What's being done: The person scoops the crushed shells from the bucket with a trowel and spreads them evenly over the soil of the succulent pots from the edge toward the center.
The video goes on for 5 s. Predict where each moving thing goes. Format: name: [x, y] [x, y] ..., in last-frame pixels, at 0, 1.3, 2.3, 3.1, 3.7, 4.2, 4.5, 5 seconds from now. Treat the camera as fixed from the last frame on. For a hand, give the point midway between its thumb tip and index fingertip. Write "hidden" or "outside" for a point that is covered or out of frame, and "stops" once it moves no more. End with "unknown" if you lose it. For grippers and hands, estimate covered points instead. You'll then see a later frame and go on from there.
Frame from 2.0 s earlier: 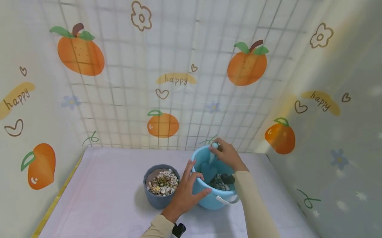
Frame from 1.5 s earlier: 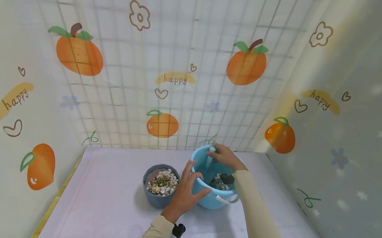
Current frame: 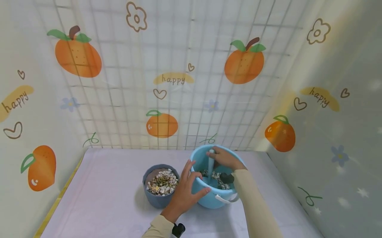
light blue plastic trowel: [210, 169] [212, 164] [215, 160] [215, 157] [200, 150] [178, 155] [172, 159] [173, 159]
left hand: [216, 181] [213, 173] [214, 173] [205, 172] [177, 169] [168, 174] stops
right hand: [219, 154] [226, 139] [231, 136] [233, 132] [219, 124] [198, 130] [192, 134] [191, 136]

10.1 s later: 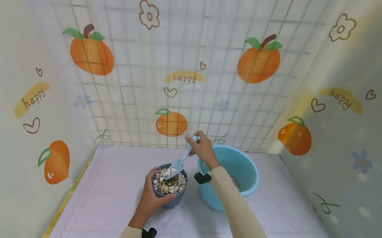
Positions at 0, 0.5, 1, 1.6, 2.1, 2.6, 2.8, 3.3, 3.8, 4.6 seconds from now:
light blue plastic trowel: [181, 161] [182, 161] [182, 160] [182, 160] [182, 159] [183, 158] [183, 158] [184, 157] [211, 140] [220, 172]
right hand: [201, 138] [201, 137] [202, 137] [203, 136] [203, 136] [205, 134] [205, 135] [206, 134] [238, 123] [237, 158]

